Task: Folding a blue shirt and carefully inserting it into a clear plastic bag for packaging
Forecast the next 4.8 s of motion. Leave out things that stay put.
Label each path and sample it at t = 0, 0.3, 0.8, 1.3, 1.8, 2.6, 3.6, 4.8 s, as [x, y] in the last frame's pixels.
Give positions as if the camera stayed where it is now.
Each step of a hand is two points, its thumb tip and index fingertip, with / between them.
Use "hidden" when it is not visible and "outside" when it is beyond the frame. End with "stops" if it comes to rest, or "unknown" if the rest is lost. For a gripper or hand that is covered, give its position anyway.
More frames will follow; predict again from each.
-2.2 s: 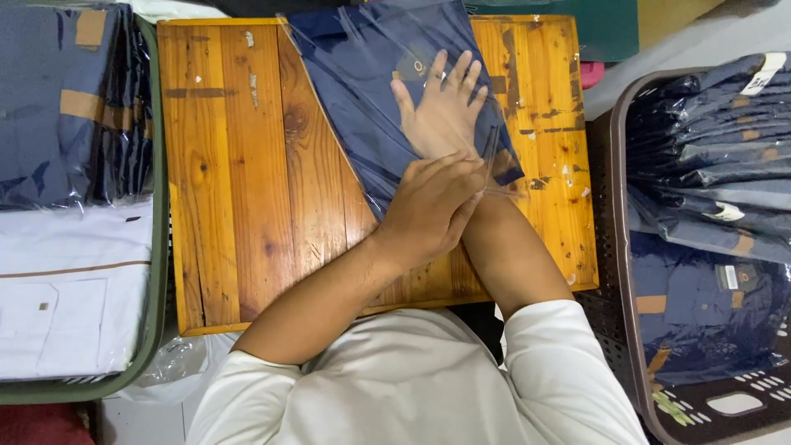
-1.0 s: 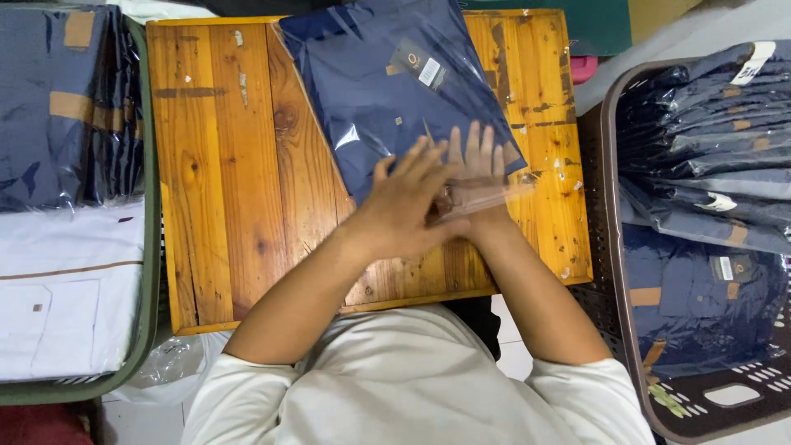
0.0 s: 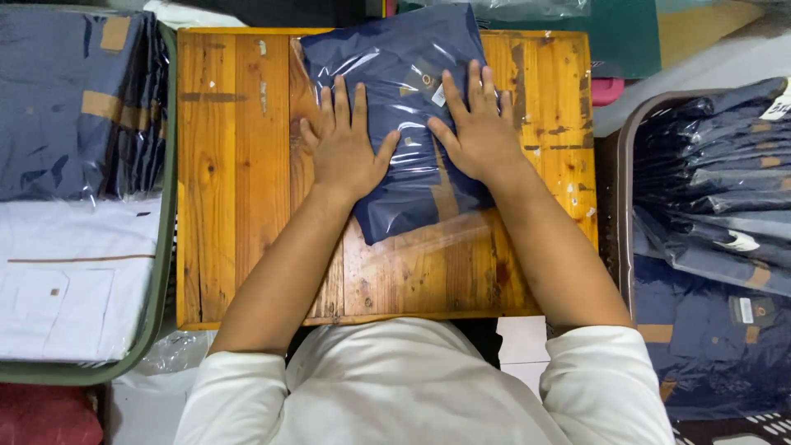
navy shirt in clear plastic bag: [405, 124] [401, 120] [407, 122] [412, 123] [374, 140] [397, 145] [392, 139] [385, 140]
left hand: [398, 127]/[358, 83] [408, 137]/[362, 83] [344, 121]/[320, 95] [357, 140]/[353, 127] [403, 69]/[353, 48] [387, 148]/[373, 100] [382, 140]/[352, 68] [355, 245]/[371, 213]
right hand: [430, 118]/[446, 71] [434, 114]/[460, 71] [468, 113]/[484, 74] [404, 263]/[407, 173] [428, 215]/[433, 177] [470, 185]/[486, 186] [393, 194]/[428, 137] [410, 241]/[396, 195]

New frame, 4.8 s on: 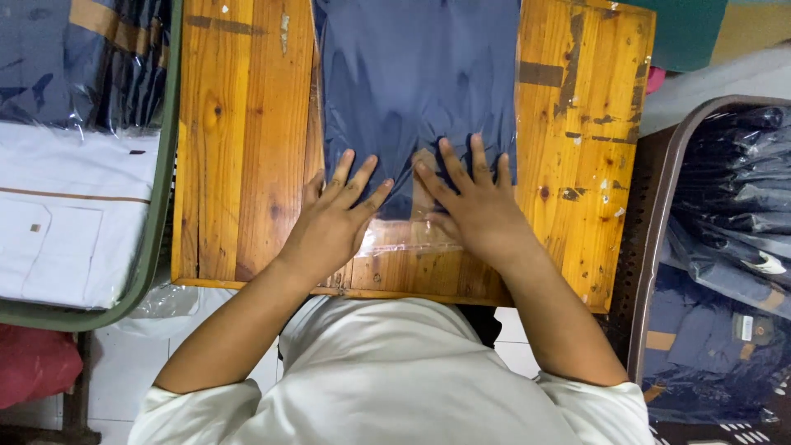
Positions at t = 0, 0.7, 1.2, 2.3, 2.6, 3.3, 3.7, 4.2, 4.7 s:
navy shirt in clear plastic bag: [418, 105] [416, 96] [419, 101] [411, 107] [410, 107] [408, 111] [407, 110] [402, 113] [433, 114]
thin clear adhesive backing strip: hidden hidden hidden [419, 227] [421, 228] [420, 230] [420, 230] [403, 233] [628, 192]
left hand: [369, 217]/[392, 185] [363, 199]/[395, 181] [341, 213]/[349, 187] [322, 228]/[303, 188] [326, 233]/[314, 197] [321, 231]/[315, 201] [321, 231]/[327, 217] [319, 224]/[326, 219] [322, 223]/[327, 213]
right hand: [427, 219]/[419, 168] [458, 200]/[435, 161] [466, 209]/[447, 181] [335, 218]/[330, 212] [335, 224]/[329, 215] [332, 227]/[331, 220] [335, 226]/[337, 227] [362, 254]/[362, 247] [715, 195]/[711, 205]

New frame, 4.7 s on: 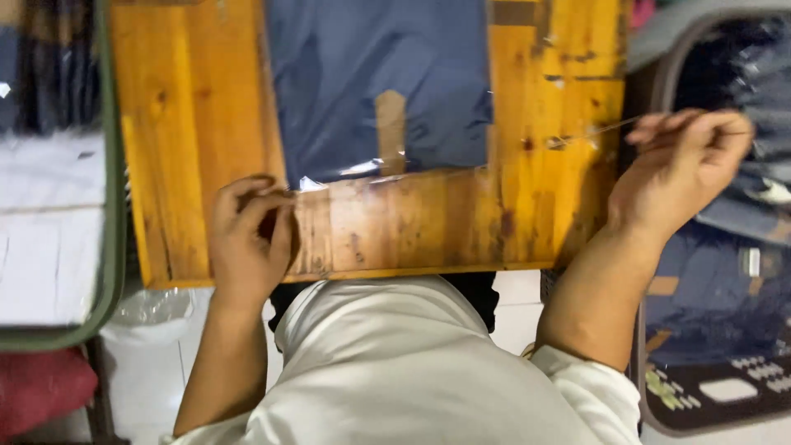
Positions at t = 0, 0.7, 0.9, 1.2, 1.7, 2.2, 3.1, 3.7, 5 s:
navy shirt in clear plastic bag: [381, 72] [429, 48] [429, 48] [425, 51] [393, 55] [390, 57] [397, 53] [384, 60] [374, 69]
thin clear adhesive backing strip: [606, 129] [572, 131] [564, 144] [591, 113] hidden hidden hidden hidden hidden
left hand: [283, 209]/[286, 197] [552, 149]/[558, 145] [580, 152]/[585, 141] [490, 139]/[510, 85] [476, 166]/[503, 126] [466, 166]/[489, 137] [427, 163]/[449, 113] [340, 188]/[355, 120] [294, 198]/[305, 180]
right hand: [699, 117]/[695, 130] [596, 134]/[619, 109] [532, 152]/[542, 139] [577, 142]/[616, 105] [552, 138]/[611, 98] [482, 183]/[503, 139] [492, 186]/[507, 156] [471, 148]/[448, 114] [376, 227]/[361, 177]

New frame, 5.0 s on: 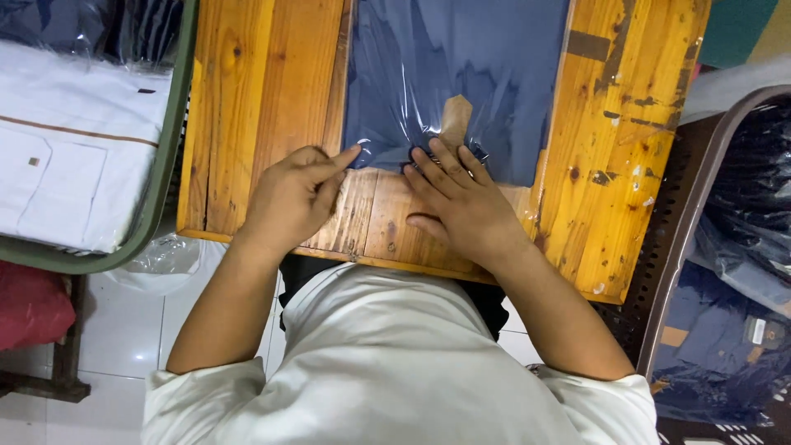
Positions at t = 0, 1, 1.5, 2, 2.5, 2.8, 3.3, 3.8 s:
navy shirt in clear plastic bag: [455, 68] [453, 76] [455, 75] [453, 84] stops
left hand: [340, 176]/[356, 160] [365, 180]/[373, 174] [359, 186]/[364, 181] [351, 164]/[354, 167] [348, 165]/[350, 172] [349, 150]/[351, 157] [345, 153]/[335, 134] [348, 152]/[327, 120]
right hand: [409, 222]/[407, 170] [487, 192]/[482, 180] [527, 197]/[520, 191] [531, 193]/[531, 191] [533, 191]/[531, 192] [532, 182]/[531, 182] [524, 183]/[532, 186] [527, 181]/[557, 185]

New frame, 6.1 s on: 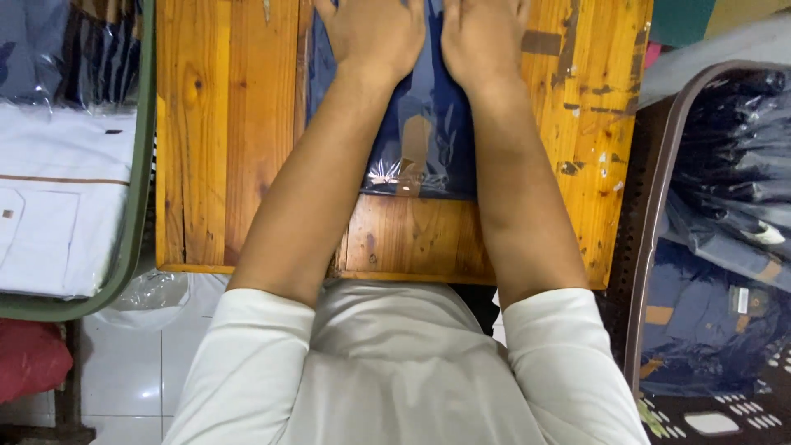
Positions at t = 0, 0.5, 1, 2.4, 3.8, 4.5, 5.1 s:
navy shirt in clear plastic bag: [414, 79] [414, 76] [413, 75] [422, 62] [322, 135] [190, 160] outside
left hand: outside/[405, 13] outside unknown

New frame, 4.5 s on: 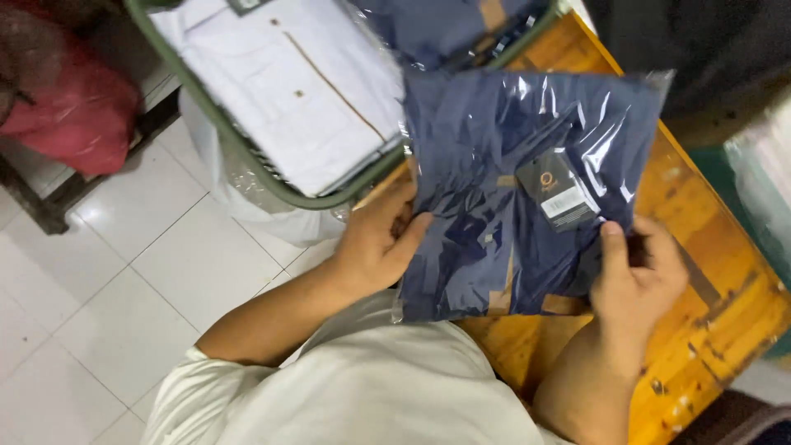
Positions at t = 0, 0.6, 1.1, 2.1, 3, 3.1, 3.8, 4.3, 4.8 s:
navy shirt in clear plastic bag: [519, 198] [244, 63] [251, 66] [243, 40] stops
green plastic basket: [346, 56] [346, 56] [346, 56] [346, 56] [327, 18] [326, 20] [307, 41] [285, 13] [285, 13]
left hand: [424, 215]/[426, 200] [197, 86]/[179, 74] [215, 69]/[144, 0] [215, 21]/outside [208, 105]/[195, 102] [209, 110]/[194, 107] [186, 135]/[175, 140] [232, 107]/[196, 71] [288, 84]/[277, 55]
right hand: [613, 223]/[625, 217] [294, 24]/outside [271, 63]/[273, 23] [370, 60]/[365, 61] outside outside outside outside [409, 19]/outside

